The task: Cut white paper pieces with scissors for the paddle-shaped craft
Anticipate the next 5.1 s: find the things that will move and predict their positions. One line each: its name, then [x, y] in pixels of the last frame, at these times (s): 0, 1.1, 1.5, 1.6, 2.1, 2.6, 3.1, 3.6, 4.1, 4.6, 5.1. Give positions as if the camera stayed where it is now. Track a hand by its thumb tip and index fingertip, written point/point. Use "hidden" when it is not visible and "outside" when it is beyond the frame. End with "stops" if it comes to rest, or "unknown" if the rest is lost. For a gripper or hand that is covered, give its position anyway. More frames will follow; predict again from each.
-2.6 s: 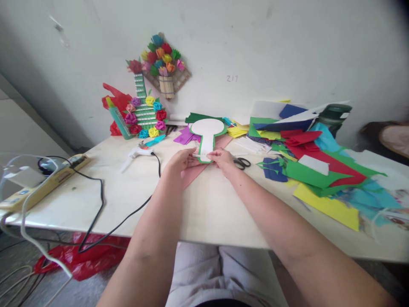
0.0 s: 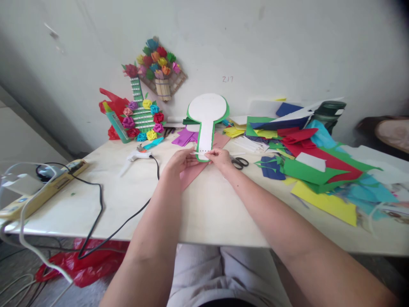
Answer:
white and green paddle-shaped cutout: [208, 119] [208, 114] [207, 114] [207, 114] [207, 112] [206, 113] [205, 119] [205, 128] [204, 121] [208, 126] [207, 129]
left hand: [196, 149]/[198, 150] [198, 151]/[200, 150] [198, 152]/[200, 150] [198, 152]/[200, 150] [190, 139]/[197, 149] [198, 150]/[202, 149] [199, 154]/[200, 152] [199, 153]/[200, 152] [199, 152]/[201, 150] [194, 144]/[195, 148] [198, 144]/[199, 152]
right hand: [205, 155]/[206, 155] [205, 153]/[205, 154] [206, 154]/[205, 154] [205, 154]/[205, 155] [205, 154]/[205, 154] [205, 155]/[205, 155] [204, 156]/[204, 155] [206, 153]/[203, 151] [206, 154]/[204, 148] [206, 149]/[205, 141] [220, 148]/[217, 142]

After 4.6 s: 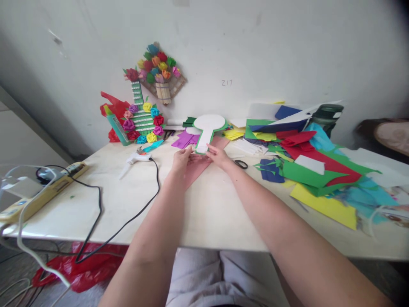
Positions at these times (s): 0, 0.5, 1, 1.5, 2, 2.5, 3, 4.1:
small white paper strip: [197, 153] [199, 154] [202, 154] [206, 154] [213, 150] [213, 151] stops
left hand: [193, 146]/[195, 151] [198, 147]/[198, 155] [204, 156]/[199, 160] [205, 146]/[204, 153] [214, 144]/[212, 151] [212, 147]/[211, 150] [210, 144]/[210, 148] [210, 148]/[207, 152]
right hand: [206, 151]/[205, 144] [219, 150]/[217, 144] [213, 157]/[213, 157] [206, 157]/[206, 157] [212, 151]/[216, 156] [213, 155]/[215, 157] [213, 160]/[209, 154] [233, 164]/[232, 160]

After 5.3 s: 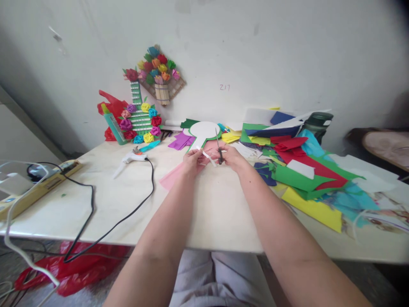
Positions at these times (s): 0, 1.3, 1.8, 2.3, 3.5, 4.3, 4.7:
black-handled scissors: [220, 153] [214, 151] [213, 151] [215, 155] [207, 160] stops
small white paper strip: [206, 155] [206, 155] [206, 154] [201, 151] [194, 151] stops
left hand: [204, 149]/[200, 153] [204, 149]/[202, 152] [204, 149]/[203, 153] [196, 146]/[198, 147] [189, 146]/[191, 148] stops
right hand: [213, 154]/[215, 150] [207, 153]/[210, 145] [208, 154]/[210, 145] [210, 157]/[209, 154] [207, 168]/[209, 161] stops

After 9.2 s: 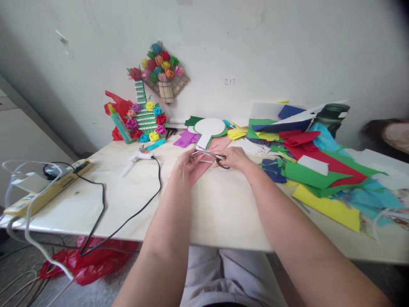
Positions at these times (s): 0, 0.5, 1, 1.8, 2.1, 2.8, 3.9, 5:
black-handled scissors: [215, 156] [215, 156] [214, 155] [215, 155] [214, 155] [214, 156] [218, 147] [226, 143]
small white paper strip: [201, 150] [200, 150] [200, 150] [200, 150] [201, 150] [202, 150] [206, 148] [215, 151]
left hand: [196, 148]/[197, 147] [195, 149]/[197, 148] [195, 149]/[195, 147] [196, 150]/[197, 147] [196, 150]/[197, 147] [198, 150]/[199, 149] [201, 147]/[202, 147] [211, 154]/[209, 154]
right hand: [217, 163]/[214, 154] [218, 162]/[214, 153] [218, 161]/[214, 153] [218, 161]/[214, 153] [218, 161]/[214, 153] [217, 161]/[213, 152] [210, 150]/[211, 149] [220, 145]/[221, 140]

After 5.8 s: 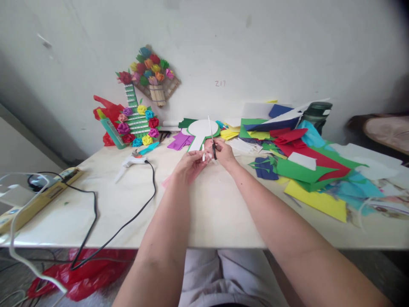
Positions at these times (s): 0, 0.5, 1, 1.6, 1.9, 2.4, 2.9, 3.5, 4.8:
black-handled scissors: [213, 145] [203, 155] [198, 158] [198, 157] [199, 157] [199, 156] [200, 155] stops
small white paper strip: [204, 156] [189, 144] [183, 144] [184, 143] [185, 144] [184, 143] [185, 143] [187, 142] [190, 143]
left hand: [204, 154]/[205, 155] [191, 146]/[191, 147] [185, 146]/[185, 147] [186, 146]/[186, 146] [187, 147]/[186, 147] [187, 146]/[186, 147] [187, 146]/[186, 146] [190, 147]/[189, 147] [193, 147]/[191, 148]
right hand: [208, 148]/[207, 144] [199, 159]/[199, 159] [197, 164]/[200, 164] [198, 162]/[201, 162] [199, 163]/[203, 162] [200, 162]/[203, 162] [202, 161]/[202, 160] [201, 161]/[202, 160] [202, 158]/[204, 157]

